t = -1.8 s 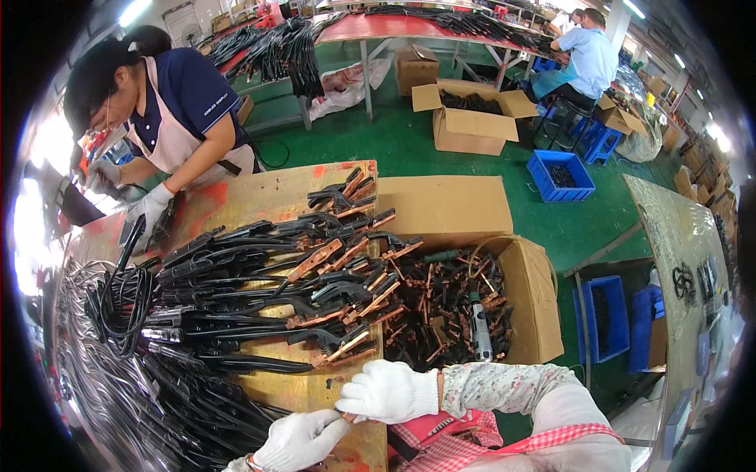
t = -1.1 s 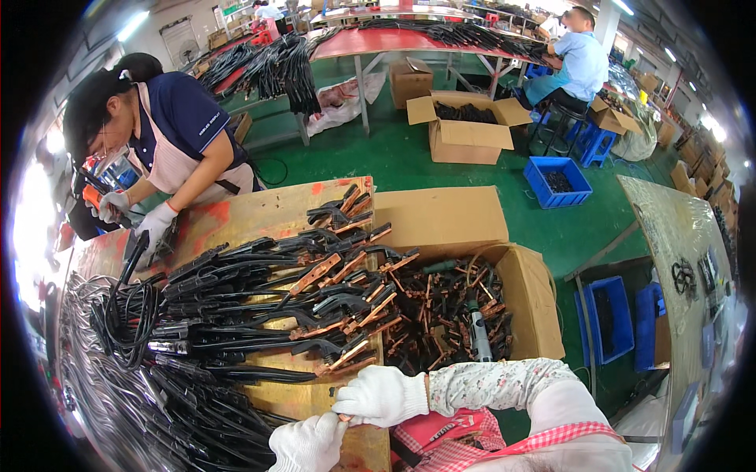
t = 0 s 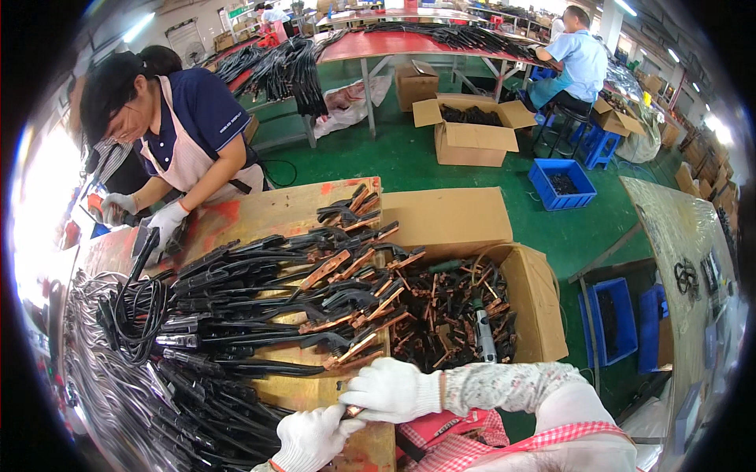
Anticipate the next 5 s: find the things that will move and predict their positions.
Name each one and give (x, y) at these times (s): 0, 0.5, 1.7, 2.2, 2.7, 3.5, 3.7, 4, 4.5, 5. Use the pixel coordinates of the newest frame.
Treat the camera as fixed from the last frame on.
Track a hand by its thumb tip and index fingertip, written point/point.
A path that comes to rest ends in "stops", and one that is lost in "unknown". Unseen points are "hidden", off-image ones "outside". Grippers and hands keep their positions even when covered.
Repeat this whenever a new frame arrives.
pneumatic screwdriver: (484, 330) (488, 339) (436, 329) (431, 348) (422, 352) (427, 372) (437, 322) (494, 309) (505, 329) (505, 329)
copper and black clamp: (356, 409) (378, 407) (365, 389) (368, 389) (372, 388) (366, 395) (374, 391) (362, 342) (372, 325) (364, 326)
black cable with sleeve: (269, 412) (270, 416) (274, 406) (275, 407) (276, 405) (276, 412) (274, 408) (255, 366) (271, 341) (281, 373)
left hand: (358, 421)/(336, 419) (378, 418)/(365, 402) (369, 398)/(354, 396) (369, 402)/(355, 399) (372, 403)/(358, 400) (376, 400)/(358, 401) (373, 398)/(356, 397) (341, 358)/(334, 340) (356, 355)/(347, 323) (336, 432)/(323, 414)
right hand: (358, 416)/(355, 402) (492, 331)/(486, 337) (398, 359)/(383, 332) (402, 378)/(394, 344) (395, 378)/(393, 333) (369, 402)/(382, 369) (385, 350)/(384, 318) (483, 296)/(484, 303) (451, 349)/(445, 344) (446, 347)/(439, 339)

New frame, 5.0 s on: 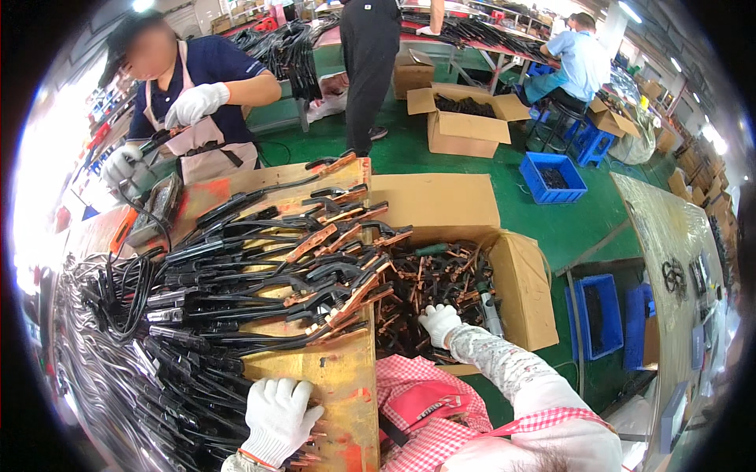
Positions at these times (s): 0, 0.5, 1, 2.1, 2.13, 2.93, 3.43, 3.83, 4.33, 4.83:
copper and black clamp: hidden hidden (433, 312) (359, 378) (360, 374) (346, 380) (331, 385) (325, 390) (314, 385) (311, 390)
black cable with sleeve: hidden hidden hidden (248, 400) (245, 398) (240, 386) (239, 386) (240, 386) (234, 384) (234, 382)
left hand: (319, 413)/(306, 393) (321, 446)/(301, 426) (311, 443)/(297, 432) (295, 436)/(286, 431) (295, 430)/(286, 425) (307, 391)/(307, 381) (309, 395)/(311, 388) (307, 398)/(306, 401) (300, 396)/(291, 398) (302, 401)/(294, 393)
right hand: (431, 331)/(424, 323) (440, 333)/(424, 320) (438, 347)/(419, 294) (342, 381)/(355, 365) (339, 379)/(353, 365) (346, 393)/(336, 369) (331, 399)/(318, 377) (332, 395)/(313, 379) (319, 393)/(307, 376) (329, 390)/(316, 369)

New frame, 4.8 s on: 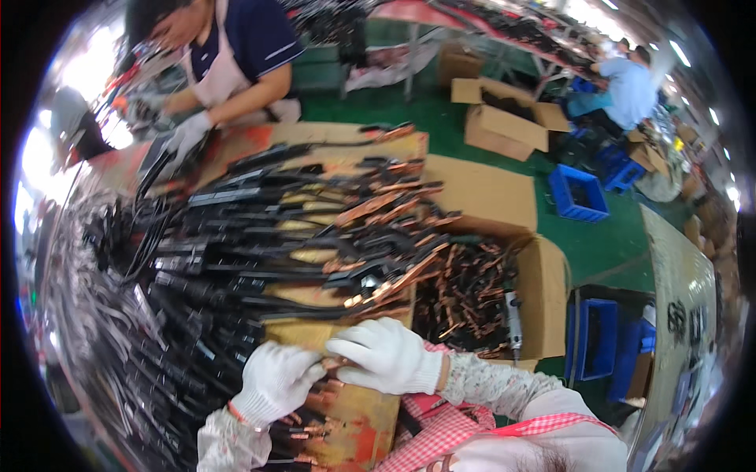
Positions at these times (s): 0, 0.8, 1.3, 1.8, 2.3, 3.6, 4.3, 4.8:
pneumatic screwdriver: (514, 316) (506, 290) (485, 285) (455, 313) (458, 320) (418, 373) (521, 303) (519, 319)
copper and black clamp: (337, 362) (356, 346) (364, 348) (337, 366) (337, 362) (337, 362) (389, 334) (377, 321)
black cable with sleeve: (250, 342) (248, 343) (254, 352) (248, 359) (254, 345) (252, 361) (295, 325) (305, 339)
left hand: (324, 373)/(316, 363) (333, 362)/(326, 348) (337, 364)/(330, 351) (343, 368)/(327, 363) (325, 368)/(320, 367) (344, 363)/(327, 360) (363, 348)/(366, 328) (409, 392)/(413, 362)
right hand: (356, 365)/(348, 341) (500, 295)/(483, 289) (436, 313)/(417, 282) (360, 346)/(362, 302) (351, 365)/(346, 313) (340, 371)/(334, 358) (510, 313)/(518, 311) (412, 306)/(414, 295)

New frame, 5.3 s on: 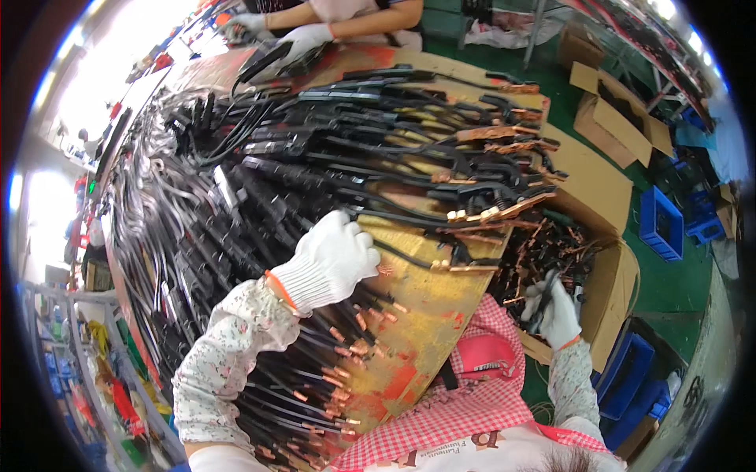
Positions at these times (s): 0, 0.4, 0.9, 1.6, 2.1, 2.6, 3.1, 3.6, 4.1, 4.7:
copper and black clamp: (543, 301) (457, 308) (448, 268) (420, 335) (434, 301) (424, 301) (416, 298) (407, 293) (430, 314) (430, 314)
black cable with sleeve: (310, 224) (323, 250) (327, 261) (314, 246) (322, 252) (322, 257) (321, 260) (320, 255) (354, 286) (354, 286)
left hand: (355, 274)/(352, 275) (401, 300)/(387, 293) (396, 312)/(399, 303) (380, 296)/(382, 283) (398, 297)/(406, 289) (402, 297)/(400, 294) (397, 300)/(390, 298) (389, 299)/(384, 294) (374, 250)/(366, 211) (338, 175)/(308, 98)
right hand: (556, 273)/(541, 284) (458, 314)/(461, 286) (436, 282)/(442, 262) (411, 306)/(411, 312) (425, 320)/(431, 291) (418, 317)/(418, 286) (417, 307)/(412, 280) (406, 304)/(404, 280) (469, 285)/(484, 250) (552, 266)/(587, 201)

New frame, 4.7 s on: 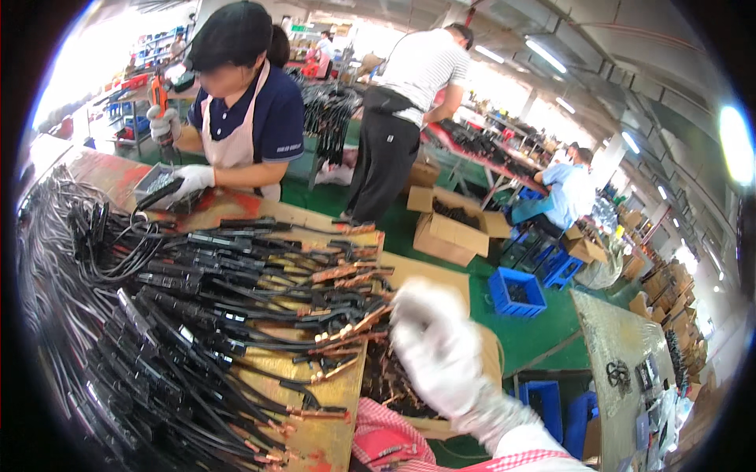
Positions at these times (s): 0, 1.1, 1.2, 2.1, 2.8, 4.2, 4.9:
pneumatic screwdriver: hidden hidden hidden (443, 369) (395, 338) (413, 328) (446, 383)
copper and black clamp: (318, 408) (318, 408) (318, 408) (318, 402) (306, 393) (318, 392) (319, 322)
black cable with sleeve: (254, 392) (254, 392) (254, 392) (218, 379) (217, 376) (219, 371) (241, 316)
right hand: (385, 338)/(393, 295) (459, 456)/(428, 357) unknown

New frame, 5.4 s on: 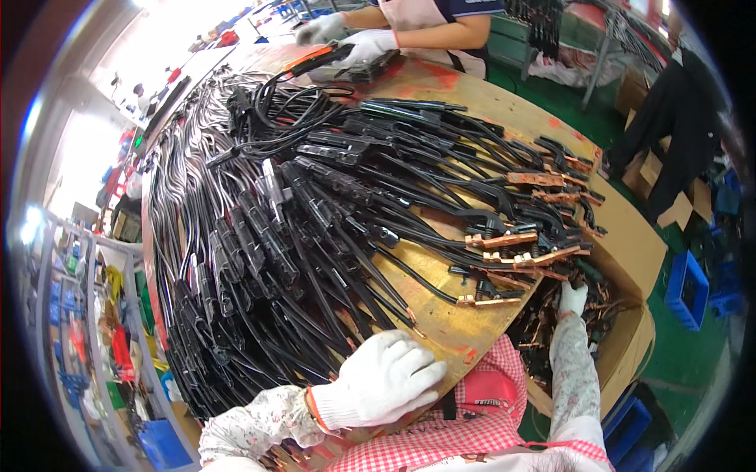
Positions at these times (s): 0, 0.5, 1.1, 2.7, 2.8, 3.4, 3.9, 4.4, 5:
copper and black clamp: hidden (542, 346) (471, 321) (443, 322) (440, 322) (426, 322) (427, 318) (442, 311) (438, 310)
black cable with sleeve: hidden (356, 251) (359, 238) (357, 258) (356, 258) (349, 254) (353, 254) (396, 276) (391, 276)
left hand: (426, 394)/(439, 366) (406, 302)/(393, 292) (436, 290)/(425, 280) (420, 318)/(409, 317) (420, 314)/(407, 316) (405, 321)/(405, 311) (398, 319)/(400, 309) (426, 383)/(478, 328) (445, 433)/(504, 390)
right hand: (565, 281)/(578, 279) (557, 362)/(557, 335) (456, 369)/(461, 336) (436, 333)/(444, 305) (437, 333)/(442, 305) (423, 332)/(432, 306) (421, 327)/(428, 304) (436, 320)/(439, 296) (430, 319)/(435, 296)

